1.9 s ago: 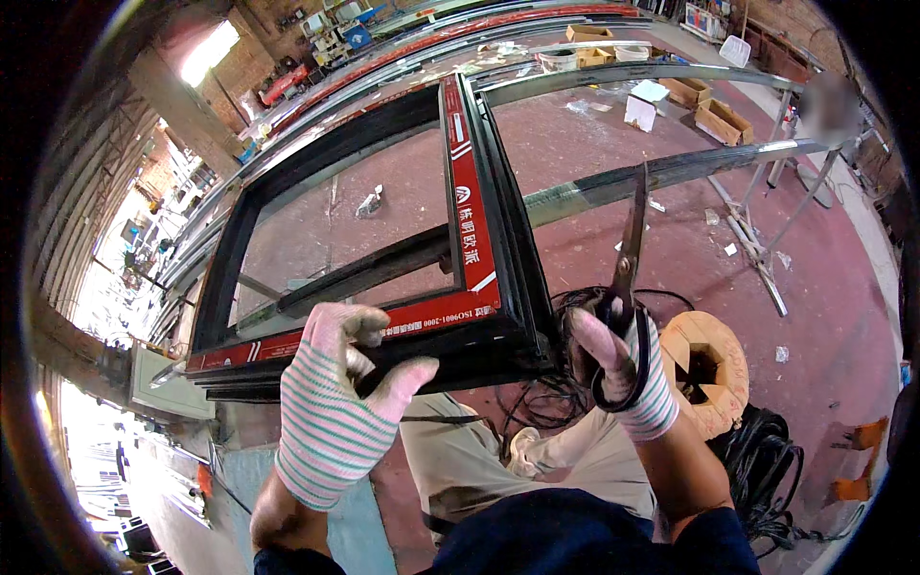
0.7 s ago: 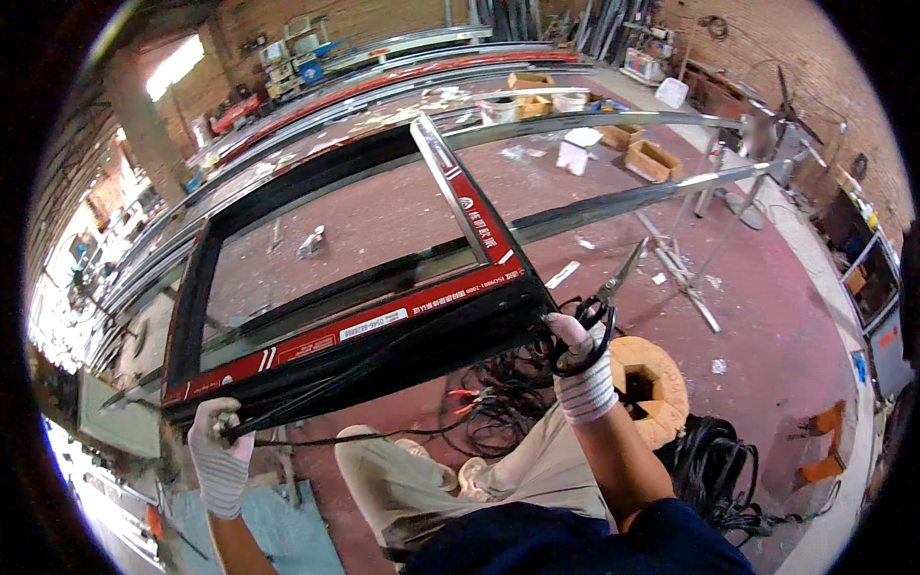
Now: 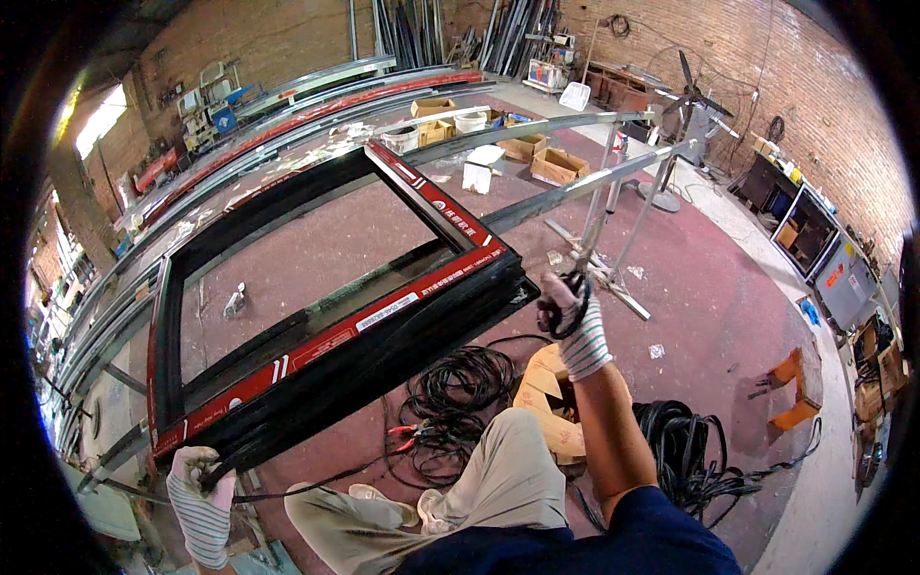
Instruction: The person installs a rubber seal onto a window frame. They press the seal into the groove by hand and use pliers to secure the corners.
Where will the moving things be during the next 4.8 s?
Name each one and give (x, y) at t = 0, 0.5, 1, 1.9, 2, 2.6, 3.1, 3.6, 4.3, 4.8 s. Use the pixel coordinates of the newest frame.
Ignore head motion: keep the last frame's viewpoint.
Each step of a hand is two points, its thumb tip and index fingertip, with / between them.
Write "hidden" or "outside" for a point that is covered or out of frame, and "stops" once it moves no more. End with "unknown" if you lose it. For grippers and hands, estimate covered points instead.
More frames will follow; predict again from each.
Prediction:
large black-handled scissors: (578, 276) (550, 230) (607, 379) (464, 476) (466, 474) (387, 419) (374, 516) (488, 434) (522, 428) (510, 437)
black rubber seal strip: (252, 497) (241, 496) (249, 506) (314, 520) (297, 511) (271, 538) (287, 556) (217, 497) (197, 511) (211, 504)
left hand: (224, 474)/(207, 458) (217, 466)/(207, 456) (201, 450)/(217, 445) (240, 513)/(283, 486) (210, 506)/(255, 482) (119, 468)/(178, 410) (165, 504)/(208, 536) (100, 446)/(129, 452) (105, 451)/(130, 445) (148, 451)/(160, 455)
right hand: (545, 277)/(551, 288) (518, 245)/(534, 255) (552, 380)/(547, 383) (419, 514)/(423, 502) (411, 526)/(417, 514) outside/(378, 554) (370, 554)/(374, 537) (465, 471)/(466, 459) (489, 459)/(493, 456) (489, 428)/(493, 431)

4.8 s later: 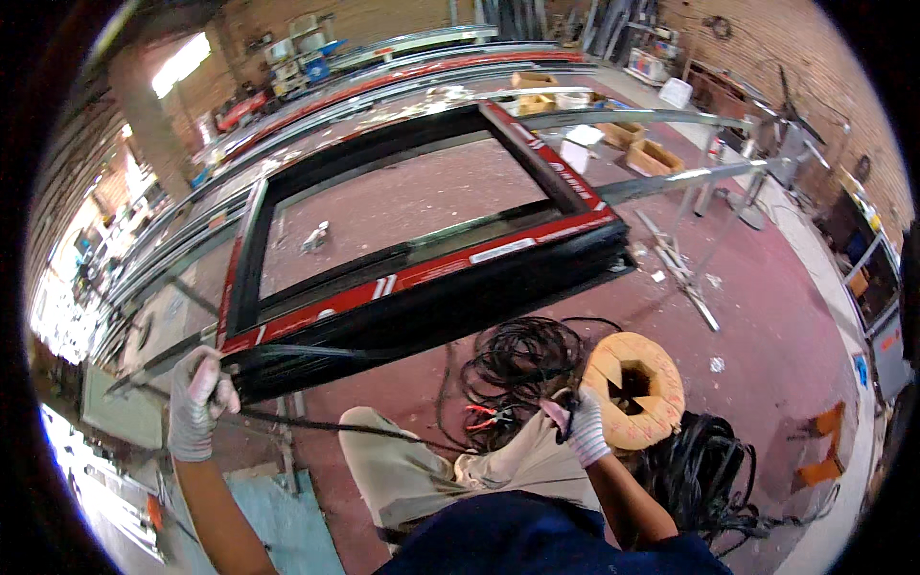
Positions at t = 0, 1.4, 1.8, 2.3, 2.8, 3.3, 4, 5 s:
large black-handled scissors: (569, 408) (571, 388) (655, 364) (616, 425) (604, 403) (606, 413) stops
left hand: (209, 354)/(220, 360) (217, 365)/(219, 349) (201, 356)/(204, 346) (181, 367)/(171, 341) (185, 358)/(186, 347) (203, 354)/(205, 344) (211, 353)/(216, 341) (220, 351)/(225, 340)
right hand: (555, 394)/(557, 398) (552, 402)/(563, 395) (634, 363)/(635, 367) (608, 436)/(619, 440) (607, 391)/(616, 387) (603, 221)/(595, 188) (579, 241)/(557, 212) (552, 246)/(532, 224)

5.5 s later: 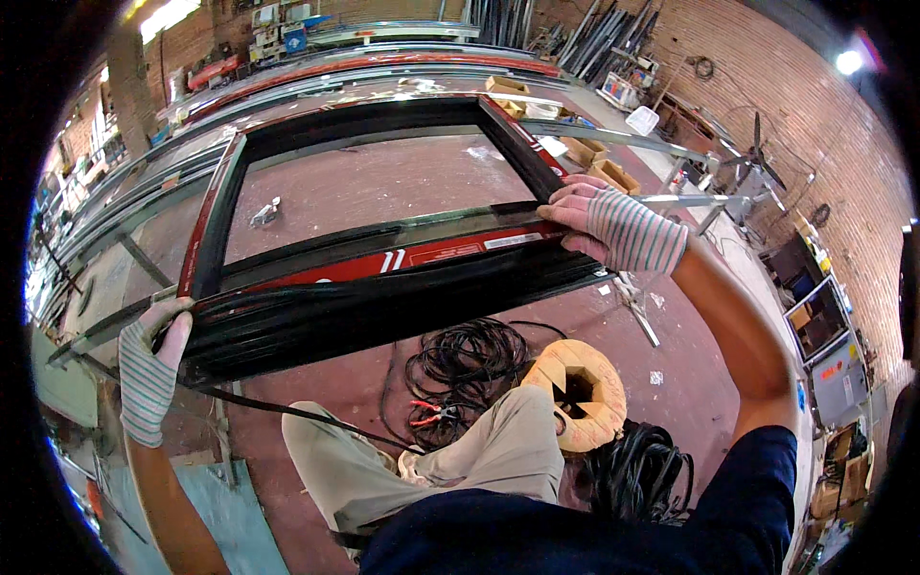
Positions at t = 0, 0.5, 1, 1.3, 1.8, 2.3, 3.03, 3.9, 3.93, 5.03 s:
black rubber seal strip: (223, 395) (220, 389) (229, 386) (233, 386) (237, 387) (237, 387) (209, 389) (242, 401) (247, 404) (290, 388)
left hand: (179, 317)/(184, 305) (176, 316)/(181, 302) (170, 317)/(176, 304) (168, 317)/(173, 304) (165, 318)/(172, 306) (159, 323)/(165, 310) (163, 314)/(167, 303) (220, 331)/(215, 296) (231, 332)/(226, 294) (535, 240)/(510, 223)
right hand: (572, 241)/(544, 215) (556, 246)/(542, 218) (561, 241)/(547, 220) (567, 241)/(548, 215) (576, 239)/(552, 215) (583, 233)/(556, 218) (638, 219)/(635, 193) (609, 273)/(637, 247) (588, 296)/(611, 271) (300, 408)/(285, 390)

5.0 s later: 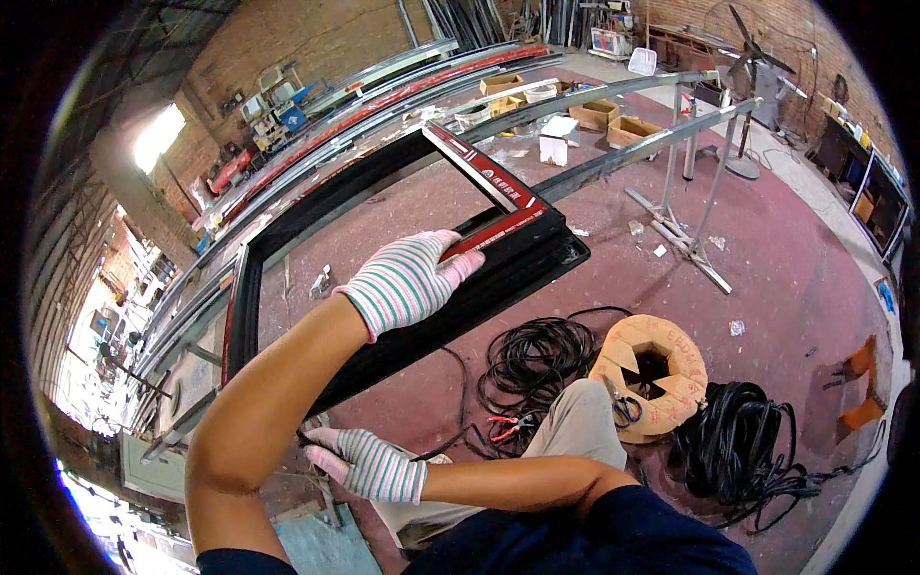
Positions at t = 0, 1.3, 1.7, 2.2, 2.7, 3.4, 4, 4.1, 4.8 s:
black rubber seal strip: (305, 438) (299, 438) (304, 441) (310, 443) (311, 437) (359, 416) (357, 385) (354, 399) (360, 406)
left hand: (468, 258)/(451, 246) (444, 274)/(433, 259) (425, 289)/(415, 272) (412, 297)/(401, 282) (402, 308)/(384, 295) (376, 324)/(361, 306) (364, 432)/(329, 411) (382, 436)/(342, 415) (384, 442)/(392, 437)
right hand: (310, 453)/(305, 441) (306, 453)/(303, 448) (311, 456)/(306, 448) (314, 458)/(311, 452) (311, 454)/(308, 460) (385, 433)/(375, 410) (396, 303)/(384, 280) (397, 305)/(386, 280) (390, 317)/(381, 289)

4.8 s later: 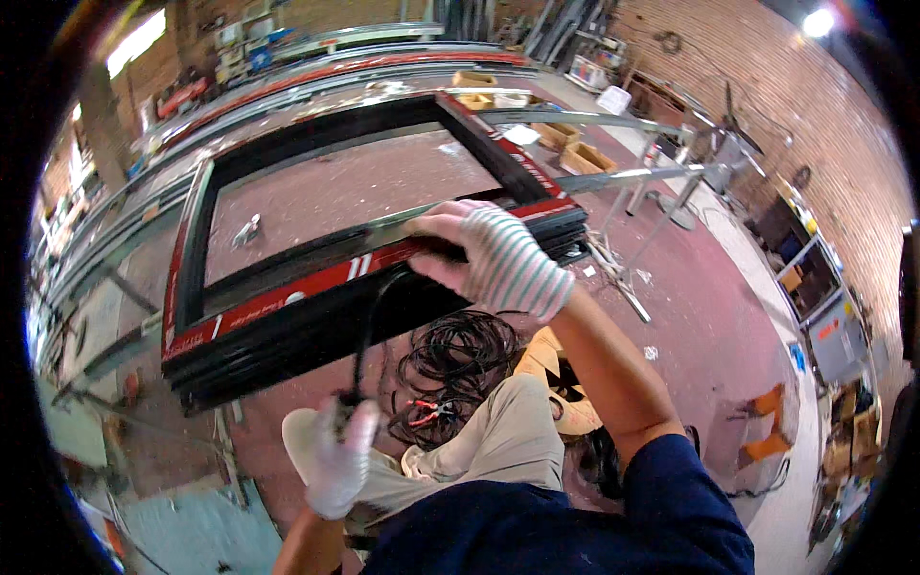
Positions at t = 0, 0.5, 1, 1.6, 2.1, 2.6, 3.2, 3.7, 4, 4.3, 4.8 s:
black rubber seal strip: (359, 359) (261, 420) (274, 408) (285, 412) (285, 411) (274, 416) (276, 411) (218, 413) (186, 421) (205, 418) (205, 421)
left hand: (376, 405)/(377, 401) (258, 296)/(262, 294) (277, 311)/(272, 299) (296, 310)/(277, 288) (302, 305)/(262, 277) (302, 306)/(258, 278) (301, 308)/(256, 280) (207, 338)/(213, 320) (175, 350)/(170, 324) (188, 349)/(170, 315) (191, 351)/(167, 323)
right hand: (425, 263)/(419, 232) (394, 273)/(393, 242) (393, 274)/(388, 244) (356, 286)/(369, 259) (376, 274)/(371, 249) (398, 269)/(381, 247) (479, 243)/(452, 216) (500, 234)/(481, 206) (462, 246)/(443, 218) (364, 282)/(347, 252) (341, 290)/(331, 265)

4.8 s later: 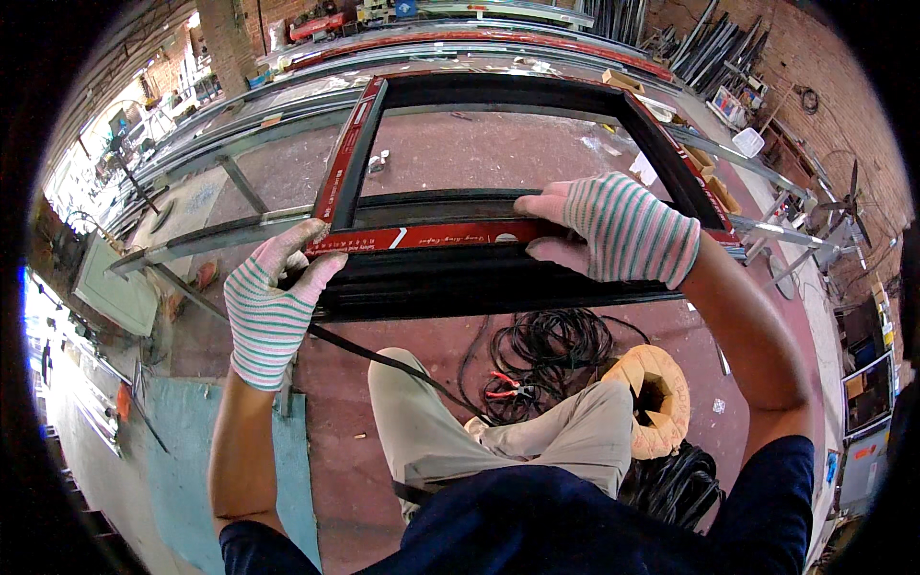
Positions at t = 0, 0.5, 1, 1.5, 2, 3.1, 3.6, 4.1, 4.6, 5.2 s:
black rubber seal strip: (331, 338) (329, 340) (333, 348) (335, 355) (338, 363) (321, 347) (326, 341) (326, 341) (359, 343) (395, 337)
left hand: (335, 259)/(314, 221) (334, 259)/(317, 225) (342, 257)/(323, 226) (346, 258)/(328, 226) (348, 255)/(329, 225) (365, 261)/(355, 220) (361, 263)/(357, 227) (356, 261)/(357, 224) (461, 254)/(474, 209) (517, 252)/(529, 210)
right hand: (540, 247)/(531, 219) (505, 256)/(493, 220) (496, 252)/(485, 221) (449, 251)/(447, 229) (390, 254)/(402, 233) (442, 250)/(434, 227) (513, 250)/(500, 222) (623, 244)/(607, 219) (626, 243)/(616, 220) (630, 239)/(618, 218)

